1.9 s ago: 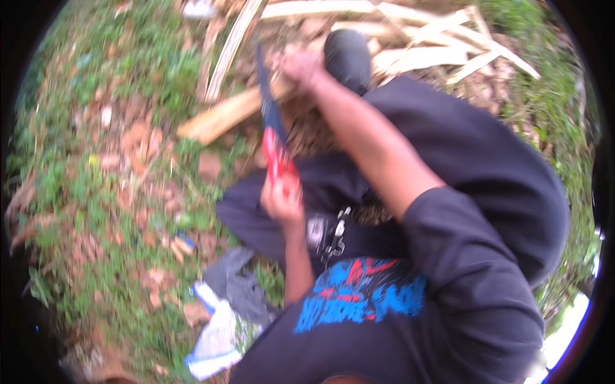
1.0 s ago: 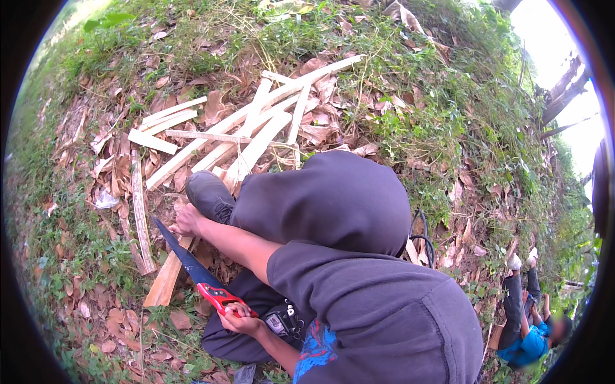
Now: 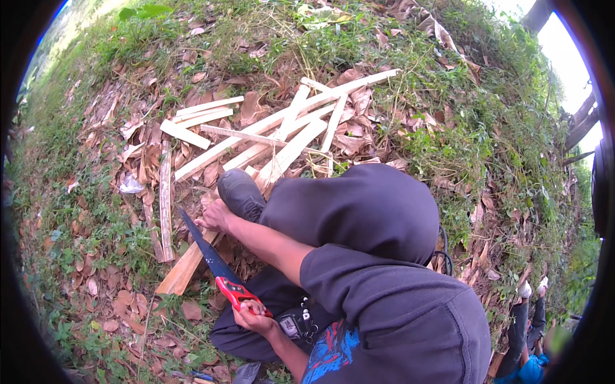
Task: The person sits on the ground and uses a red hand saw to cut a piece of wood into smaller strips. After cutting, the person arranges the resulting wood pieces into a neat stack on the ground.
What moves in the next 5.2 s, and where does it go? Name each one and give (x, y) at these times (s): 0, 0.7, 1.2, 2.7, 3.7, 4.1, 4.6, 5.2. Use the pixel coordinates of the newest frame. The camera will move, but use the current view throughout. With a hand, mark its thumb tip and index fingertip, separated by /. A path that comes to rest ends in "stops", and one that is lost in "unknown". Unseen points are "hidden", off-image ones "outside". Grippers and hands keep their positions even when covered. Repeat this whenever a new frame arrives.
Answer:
red-handled hand saw: (219, 270) (222, 269) (221, 271) (222, 268) (182, 284) (185, 266) (184, 285) (196, 271)
short wooden plank: (209, 238) (212, 233) (211, 236) (211, 234) (198, 227) (203, 217) (207, 219) (219, 226)
left hand: (242, 304)/(249, 307) (243, 304)/(248, 307) (244, 305)/(250, 308) (249, 304)/(255, 306) (184, 319)/(206, 309) (199, 289)/(214, 292) (212, 315)/(215, 309) (222, 303)/(228, 301)
right hand: (195, 223)/(212, 221) (198, 220)/(217, 216) (199, 223)/(217, 220) (200, 226)/(217, 222) (211, 223)/(200, 217) (218, 207)/(211, 205) (222, 216)/(213, 205) (204, 209)/(215, 199)

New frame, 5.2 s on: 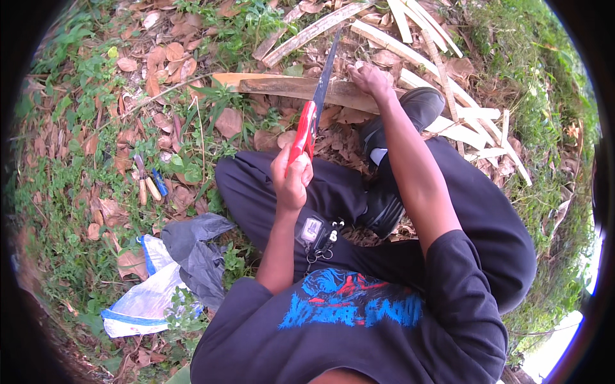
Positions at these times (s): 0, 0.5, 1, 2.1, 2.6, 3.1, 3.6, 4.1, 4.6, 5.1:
red-handled hand saw: (315, 104) (319, 105) (328, 106) (325, 131) (324, 146) (333, 117) (322, 137) (329, 101) (332, 134) (318, 143)
short wooden plank: (336, 92) (338, 95) (338, 96) (323, 98) (332, 93) (330, 95) (324, 96) (323, 94) (329, 96) (322, 96)
left hand: (301, 156)/(307, 160) (307, 153)/(309, 160) (307, 152)/(312, 158) (303, 189)/(314, 187) (302, 201)/(310, 207) (310, 160)/(318, 163) (304, 171)/(313, 170) (305, 148)/(308, 151) (312, 185)/(319, 185) (308, 167)/(313, 169)
right hand: (347, 69)/(359, 73) (355, 68)/(362, 83) (347, 73)/(355, 86) (334, 65)/(342, 82) (343, 65)/(349, 81) (341, 62)/(347, 73) (335, 65)/(342, 77) (335, 66)/(339, 78) (339, 66)/(343, 80) (333, 65)/(337, 79)

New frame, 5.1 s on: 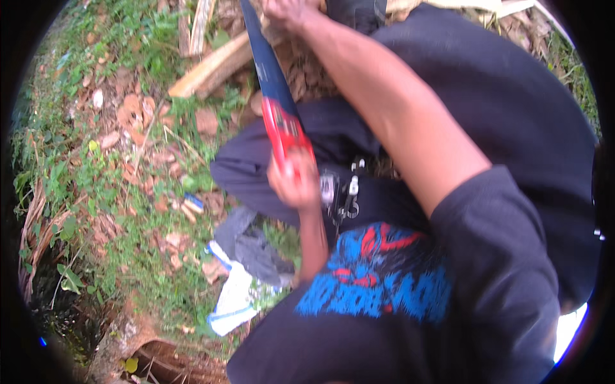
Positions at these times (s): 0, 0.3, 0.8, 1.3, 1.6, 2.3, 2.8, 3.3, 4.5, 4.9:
red-handled hand saw: (276, 96) (281, 101) (265, 55) (262, 52) (264, 42) (288, 85) (251, 80) (64, 190) (256, 71) (256, 57)
short wooden plank: (271, 34) (269, 34) (249, 43) (272, 27) (274, 22) (284, 22) (275, 26) (271, 21) (277, 27) (276, 26)
left hand: (278, 128)/(287, 124) (282, 132)/(289, 125) (280, 93)/(286, 97) (281, 103)/(282, 102) (286, 107)/(283, 99) (298, 143)/(308, 140) (257, 136)/(265, 141) (122, 257)/(129, 224) (271, 129)/(283, 129) (265, 106)/(282, 111)
right hand: (254, 0)/(277, 7) (252, 2)/(276, 7) (265, 2)/(287, 10) outside/(282, 6) outside/(287, 4) outside (271, 11)/outside (285, 14)/(280, 3) (271, 2)/(294, 10) outside/(294, 3)

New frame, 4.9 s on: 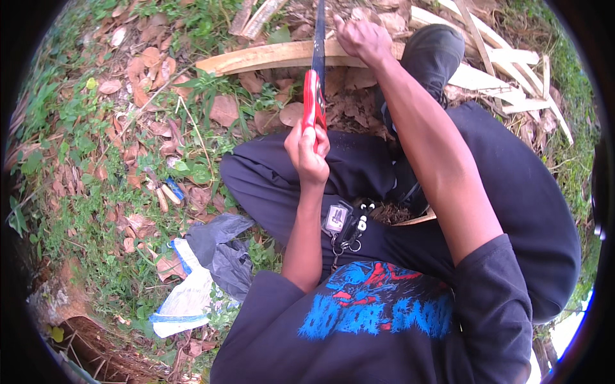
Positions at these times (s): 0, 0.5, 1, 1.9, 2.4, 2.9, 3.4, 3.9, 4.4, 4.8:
red-handled hand saw: (316, 75) (319, 99) (328, 99) (137, 138) (185, 134) (187, 131) (180, 132) stops
short wooden plank: (327, 52) (330, 52) (333, 49) outside hidden hidden outside outside outside (323, 31)
left hand: (307, 126)/(320, 136) (314, 160)/(316, 140) (331, 169)/(337, 169) (148, 195)/(163, 190) (208, 150)/(215, 152) (212, 148)/(218, 152) (208, 153)/(215, 156) (203, 161)/(212, 164) (205, 158)/(210, 159) (202, 160)/(208, 164)
right hand: (337, 26)/(351, 38) (338, 17)/(350, 34) (340, 25)/(346, 29) outside unknown

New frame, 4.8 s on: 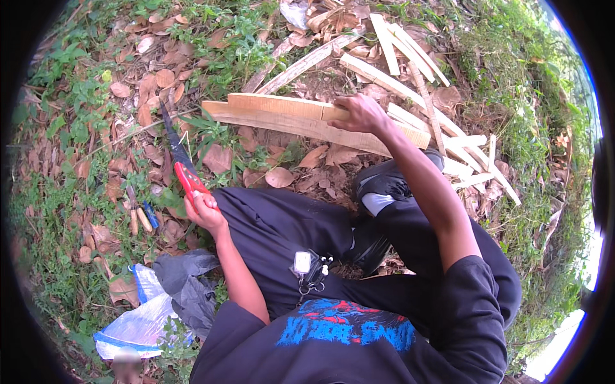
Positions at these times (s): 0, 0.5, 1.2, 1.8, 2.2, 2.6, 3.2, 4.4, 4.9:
red-handled hand saw: (183, 159) (182, 158) (217, 137) stops
short wooden plank: (323, 112) (327, 114) (357, 69) (415, 87) (405, 82) (402, 82) (378, 115) (304, 90) (330, 100)
short wooden block: hidden hidden hidden hidden hidden hidden hidden (472, 131) (456, 134)
left hand: (195, 192)/(199, 197) (197, 187)/(202, 192) (309, 104)/(274, 56) (385, 96)/(359, 55) (382, 71)/(343, 35) (378, 83)/(335, 53) (371, 126)/(340, 98) (291, 118)/(282, 110) (310, 90)/(320, 112)
right hand: (331, 123)/(340, 109) (336, 122)/(340, 109) (365, 79)/(375, 69) (416, 102)/(438, 78) (411, 96)/(437, 93) (408, 96)/(429, 95) (426, 115)/(432, 132) (467, 152)/(472, 148) (465, 165)/(465, 146)

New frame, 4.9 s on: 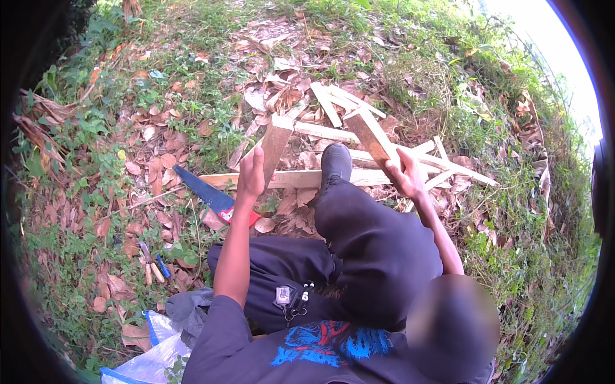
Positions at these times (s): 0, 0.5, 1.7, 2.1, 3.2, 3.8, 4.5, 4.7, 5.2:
short wooden plank: (271, 151) (273, 140) (289, 5) (281, 81) (261, 173) (260, 173) (257, 176) (258, 171) (226, 146)
short wooden block: (375, 144) (365, 142) outside (321, 78) (325, 169) (330, 175) (325, 172) stops
long wooden plank: (312, 179) (312, 179) (312, 179) (312, 179) (312, 179) (312, 179) (312, 179) (312, 181) (342, 80)
left hand: (254, 146)/(270, 162) (258, 127)/(277, 140) outside (273, 44)/(281, 59) (259, 166)/(256, 169) (267, 178)/(252, 171) (269, 181)/(253, 171) (267, 178)/(252, 171) (240, 153)/(224, 151)
right hand: (385, 161)/(392, 151) (377, 155)/(371, 157) (332, 15)/(316, 16) (297, 89)/(291, 82) (333, 174)/(348, 173) (332, 187)/(351, 177) (351, 177)/(353, 166) (350, 180)/(348, 171) (385, 76)/(390, 70)

